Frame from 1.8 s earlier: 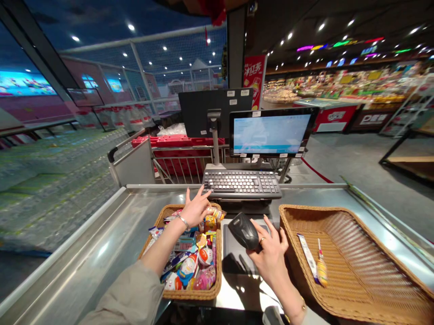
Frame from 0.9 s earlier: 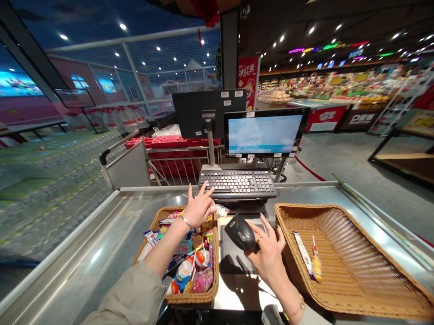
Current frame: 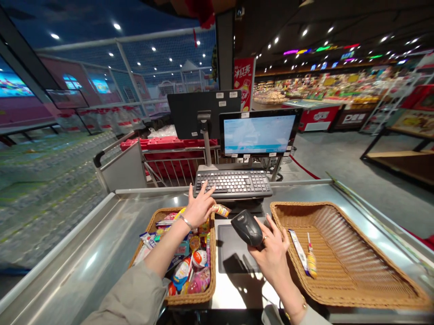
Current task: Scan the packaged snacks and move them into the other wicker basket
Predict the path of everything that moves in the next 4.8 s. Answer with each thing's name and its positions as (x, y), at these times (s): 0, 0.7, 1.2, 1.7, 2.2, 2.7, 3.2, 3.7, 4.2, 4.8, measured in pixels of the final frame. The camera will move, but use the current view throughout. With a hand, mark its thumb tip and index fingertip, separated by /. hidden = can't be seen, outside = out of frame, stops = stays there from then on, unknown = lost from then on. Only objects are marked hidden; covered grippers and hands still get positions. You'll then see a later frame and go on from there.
black handheld barcode scanner: (247, 227) (281, 230) (315, 236) (355, 250) (346, 244) (296, 228) (265, 225) (248, 225) (238, 227) (235, 226)
small orange wrapped snack: (222, 210) (243, 212) (258, 215) (276, 223) (306, 261) stops
left hand: (216, 207)/(214, 208) (242, 208)/(240, 207) (260, 210)/(260, 210) (284, 217)/(283, 216) (287, 221)/(297, 198) (250, 223)/(255, 199) (223, 231)/(225, 207) (201, 238)/(202, 215) (181, 247)/(181, 224) (160, 243)/(161, 233)
right hand: (254, 242)/(250, 232) (281, 243)/(283, 232) (311, 247)/(318, 238) (349, 259)/(357, 255) (341, 252)/(349, 248) (293, 238)/(298, 231) (266, 237)/(267, 229) (250, 238)/(251, 228) (241, 240)/(241, 233) (236, 238)/(237, 232)

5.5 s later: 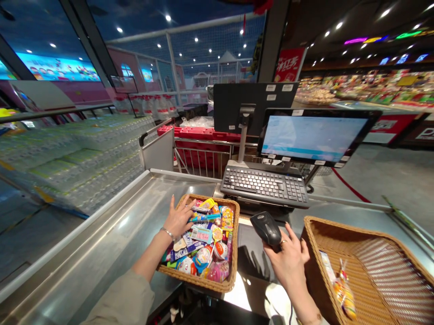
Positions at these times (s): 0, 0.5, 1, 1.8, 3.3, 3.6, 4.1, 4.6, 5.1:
black handheld barcode scanner: (266, 229) (267, 230) (268, 230) (270, 231) (287, 243) (288, 243) (290, 245) (304, 248) (334, 257)
long blue candy stick: (206, 218) (221, 226) (217, 222) (230, 209) (271, 211) (273, 211) (274, 212) (286, 214) (307, 221)
left hand: (192, 220)/(194, 219) (207, 230)/(209, 226) (206, 226)/(205, 223) (217, 214)/(217, 210) (253, 211)/(253, 209) (256, 212)/(254, 209) (256, 211)/(256, 208) (268, 215)/(266, 209) (285, 217)/(284, 212)
right hand: (267, 242)/(268, 236) (269, 243)/(270, 237) (270, 244)/(270, 237) (273, 244)/(274, 237) (297, 263)/(291, 251) (299, 265)/(292, 251) (301, 266)/(294, 252) (313, 269)/(310, 255) (334, 273)/(338, 259)

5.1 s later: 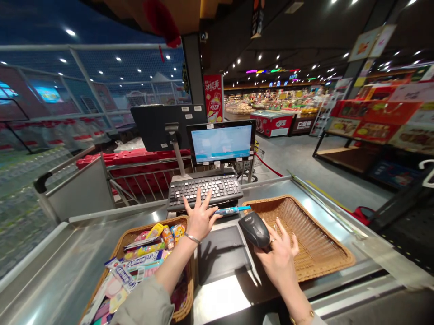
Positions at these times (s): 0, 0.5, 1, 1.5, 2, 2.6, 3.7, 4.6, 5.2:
black handheld barcode scanner: (254, 230) (276, 229) (297, 233) (307, 233) (284, 226) (241, 225) (206, 233) stops
long blue candy stick: (233, 210) (251, 210) (263, 217) (271, 249) (271, 249) hidden hidden hidden hidden
white and purple lollipop packet: (121, 275) (121, 275) (121, 275) (121, 275) (121, 275) (121, 275) hidden (124, 288) (149, 265)
left hand: (220, 214)/(219, 210) (237, 212)/(235, 207) (249, 214)/(249, 209) (259, 215)/(264, 199) (238, 218)/(240, 202) (200, 233)/(200, 216) (137, 284)/(136, 261) (114, 276)/(123, 270) (132, 268)/(133, 275)
right hand: (256, 242)/(257, 230) (275, 241)/(277, 232) (294, 243)/(298, 236) (303, 242)/(308, 239) (280, 235)/(284, 232) (240, 236)/(244, 232) (207, 246)/(209, 239) (205, 249)/(209, 244) (206, 249)/(209, 244)

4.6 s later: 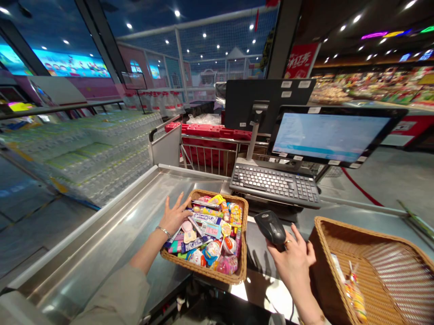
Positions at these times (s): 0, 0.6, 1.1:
white and purple lollipop packet: (192, 228) (211, 222) (212, 223)
left hand: (187, 216)/(193, 215) (201, 218)/(199, 223) (207, 230)/(208, 218)

